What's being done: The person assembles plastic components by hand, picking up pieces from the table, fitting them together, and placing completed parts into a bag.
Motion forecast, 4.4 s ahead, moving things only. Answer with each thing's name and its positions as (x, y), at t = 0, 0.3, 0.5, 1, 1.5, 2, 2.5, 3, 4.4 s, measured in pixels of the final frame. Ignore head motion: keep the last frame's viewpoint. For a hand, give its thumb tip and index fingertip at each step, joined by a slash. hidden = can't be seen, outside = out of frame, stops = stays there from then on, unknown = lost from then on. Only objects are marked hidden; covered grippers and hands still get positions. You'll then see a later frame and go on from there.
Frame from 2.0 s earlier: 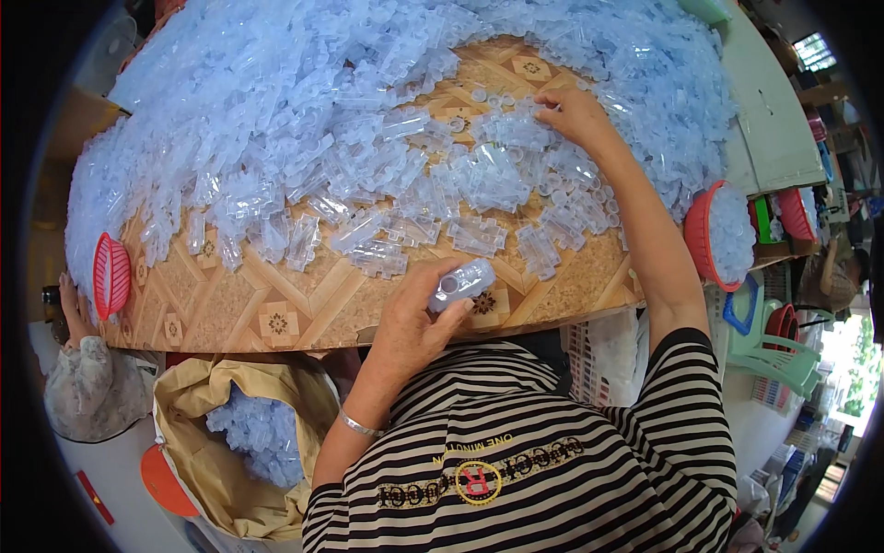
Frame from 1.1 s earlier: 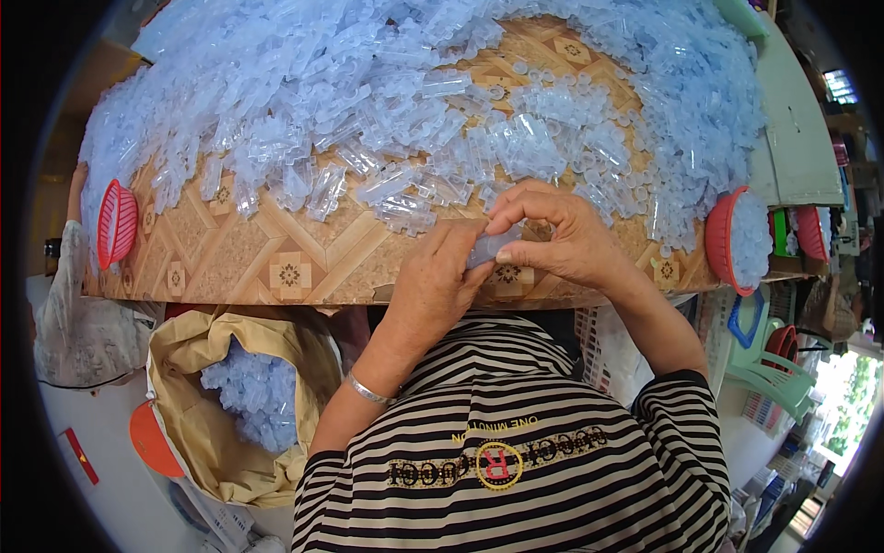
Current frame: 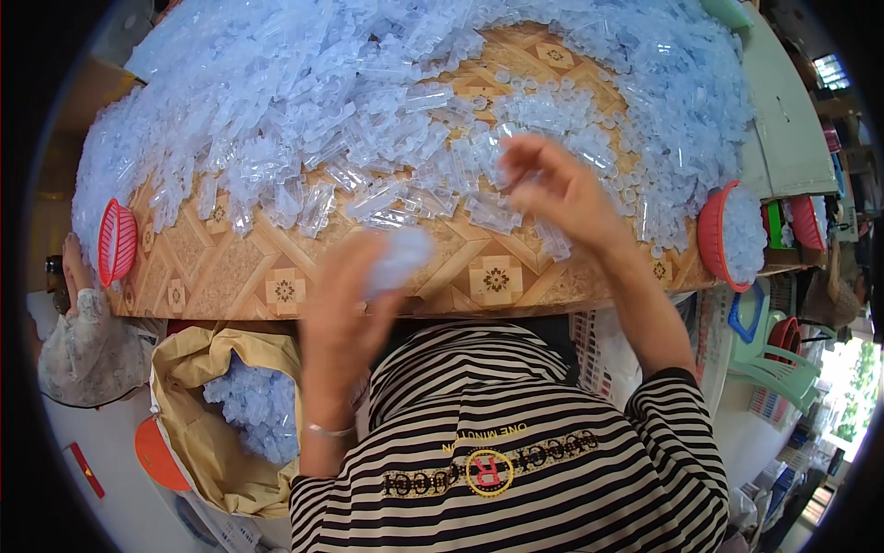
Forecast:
clear plastic cylinder assembly: (398, 260) (195, 344) hidden hidden hidden hidden hidden hidden hidden
clear plastic half shell: hidden (538, 111) (541, 109) (489, 193) (438, 217) (437, 217) (435, 232) (431, 246) (459, 249)
left hand: (385, 285)/(378, 247) (201, 353)/(180, 339) (203, 363)/(183, 352) (473, 233)/(439, 171) (446, 232)/(423, 175) (446, 244)/(425, 175) (435, 255)/(421, 191) (423, 256)/(417, 205) (467, 267)/(448, 205)
right hand: (518, 200)/(502, 156) (560, 127)/(560, 94) (557, 133)/(562, 99) (506, 220)/(509, 169) (487, 186)/(473, 154) (524, 83)/(523, 74) (528, 161)/(518, 151) (529, 220)/(521, 191) (480, 301)/(474, 230)

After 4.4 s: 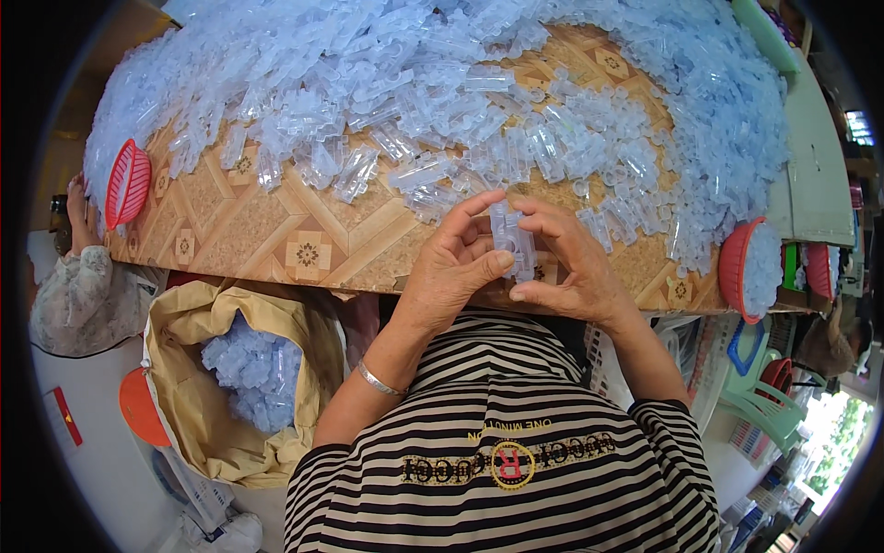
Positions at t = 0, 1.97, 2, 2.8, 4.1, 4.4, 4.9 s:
clear plastic half shell: (504, 238) (519, 228) (519, 228) (510, 242) stops
clear plastic half shell: hidden (560, 211) (553, 214) (644, 200) hidden hidden hidden
left hand: (512, 258)/(497, 192) (524, 238)/(510, 186) (523, 238)/(509, 185) (518, 257)/(501, 199) stops
right hand: (516, 294)/(522, 222) (561, 244)/(576, 192) (555, 247)/(569, 195) (630, 202)/(644, 173) (610, 170)/(599, 151) (647, 179)/(642, 159) (616, 254)/(629, 232)

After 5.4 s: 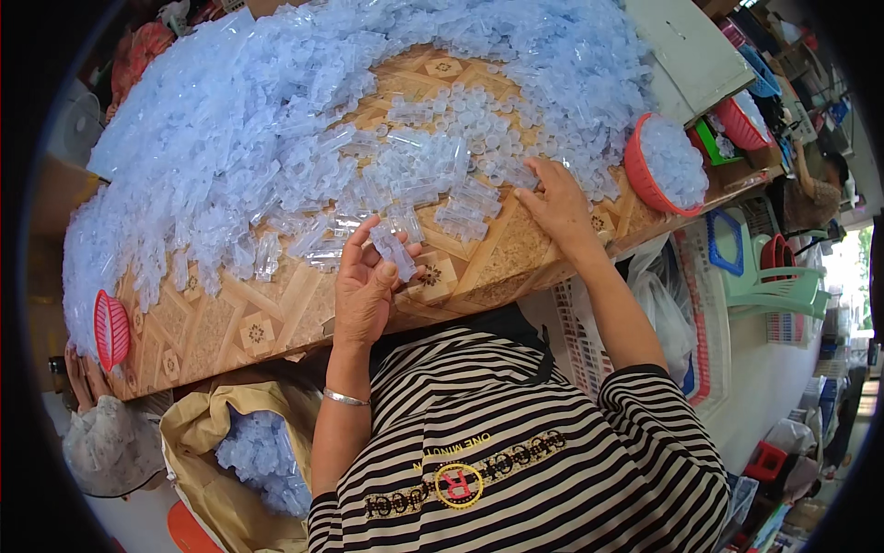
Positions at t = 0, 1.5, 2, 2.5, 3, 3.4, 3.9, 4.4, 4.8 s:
clear plastic half shell: (392, 252) (394, 259) (390, 261) (390, 259) (391, 258) (391, 259) (400, 243) (395, 233) (401, 239)
clear plastic half shell: hidden hidden hidden hidden (538, 166) (529, 166) (501, 168) (414, 223) (417, 232)
right hand: (526, 193)/(531, 161) (542, 149)/(541, 122) (485, 150)/(485, 121) (547, 184)/(574, 148) (534, 183)/(549, 157) (545, 170)/(546, 154) (499, 166)/(495, 157) (425, 261)/(410, 203) (426, 270)/(412, 204)

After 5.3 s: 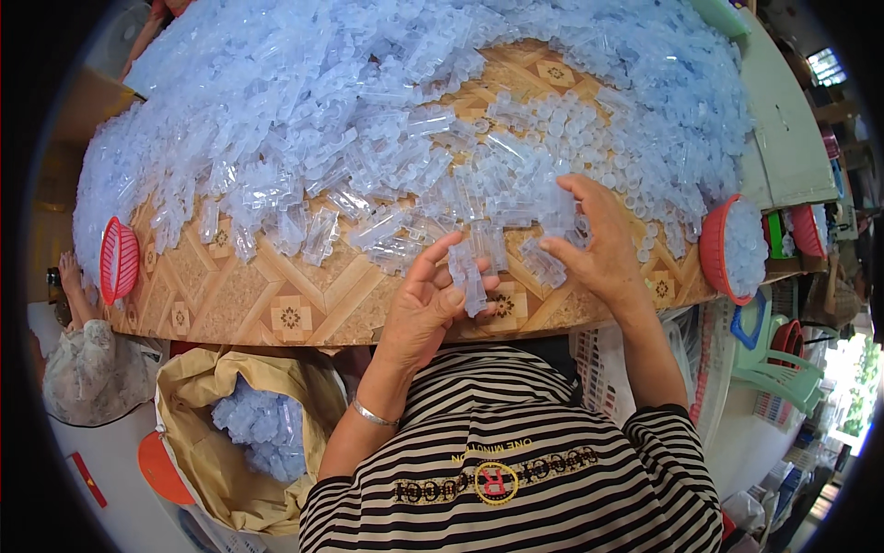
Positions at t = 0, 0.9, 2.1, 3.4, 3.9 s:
clear plastic half shell: (467, 278) (468, 276) (436, 270) (457, 260) (465, 216)
clear plastic half shell: hidden (440, 123) (502, 229) hidden hidden
clear plastic half shell: hidden hidden hidden (570, 98) (498, 192)
left hand: (462, 288)/(455, 235) (464, 292)/(461, 232) (434, 280)/(419, 228) (456, 278)/(440, 219) (460, 223)/(446, 175)
right hand: (551, 243)/(567, 183) (448, 132)/(446, 107) (523, 249)/(516, 207) (568, 97)/(564, 84) (503, 218)/(499, 176)

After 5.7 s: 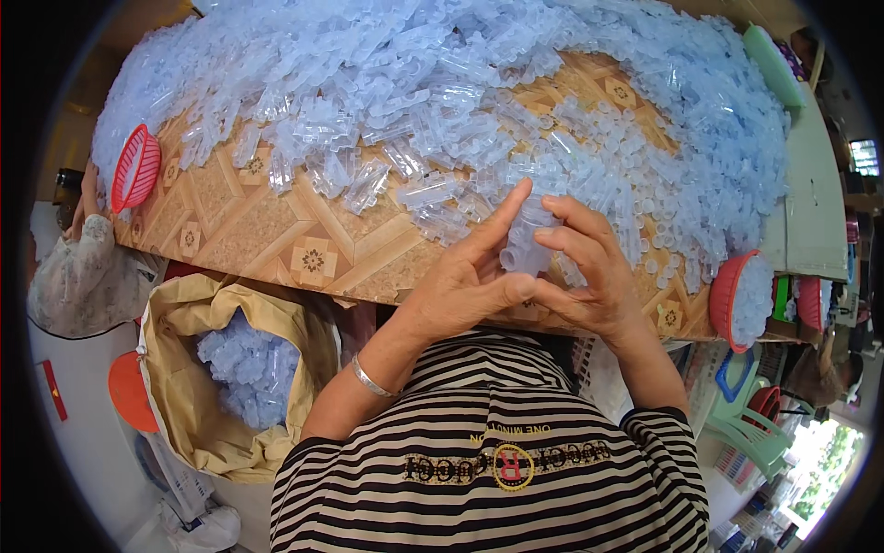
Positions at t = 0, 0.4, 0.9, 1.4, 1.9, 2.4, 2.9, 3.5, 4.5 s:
clear plastic half shell: (526, 238) (501, 245) (490, 237) (498, 230) (501, 240) (505, 240) (508, 245) (518, 246) (526, 268)
clear plastic half shell: (533, 235) (506, 245) (494, 238) (502, 230) (504, 240) (508, 240) (511, 245) (520, 246) (529, 268)
small clear plastic ring: hidden hidden (582, 140) (556, 205) (515, 240) hidden hidden hidden hidden
left hand: (539, 275)/(523, 182) (505, 272)/(495, 215) (499, 260)/(488, 213) (500, 250)/(489, 212) (500, 259)/(491, 216) (498, 264)/(498, 224) unknown
right hand: (526, 286)/(543, 230) (552, 250)/(565, 203) (586, 144)/(593, 140) (562, 198)/(553, 189) (527, 247)/(518, 229) (512, 244)/(509, 207) (513, 243)/(485, 220) (516, 250)/(492, 222) (522, 283)/(496, 243)

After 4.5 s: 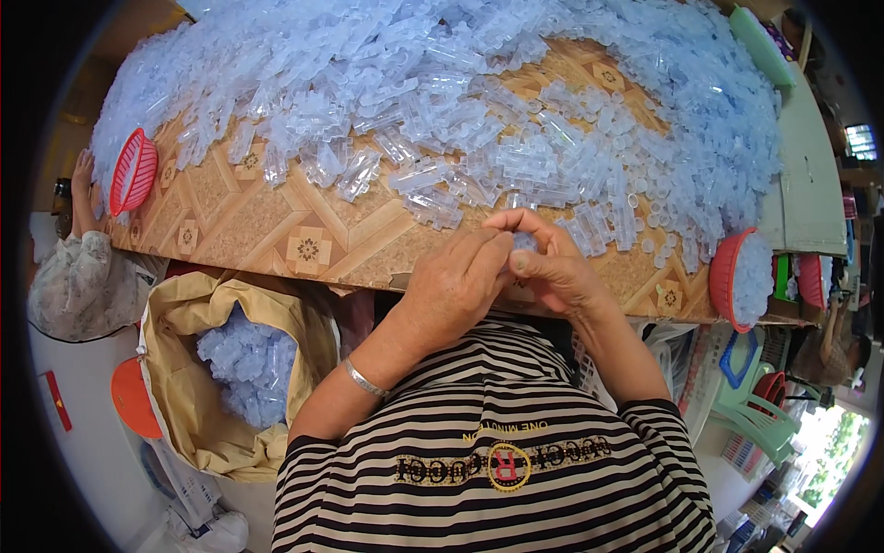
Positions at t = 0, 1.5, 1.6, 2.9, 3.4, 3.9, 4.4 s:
clear plastic half shell: hidden (463, 163) (465, 167) (476, 189) (469, 206) (510, 236) (519, 191)
clear plastic half shell: hidden hidden hidden (526, 144) (563, 182) hidden hidden
left hand: (504, 267)/(509, 243) (465, 180)/(429, 121) (477, 181)/(441, 120) (481, 199)/(464, 143) (479, 220)/(460, 164) (518, 251)/(507, 195) (530, 207)/(514, 156)
right hand: (516, 258)/(490, 223) (499, 180)/(496, 166) (500, 189)/(498, 172) (537, 163)/(533, 130) (571, 199)/(579, 163) (608, 224)/(629, 191) (627, 145)/(630, 132)

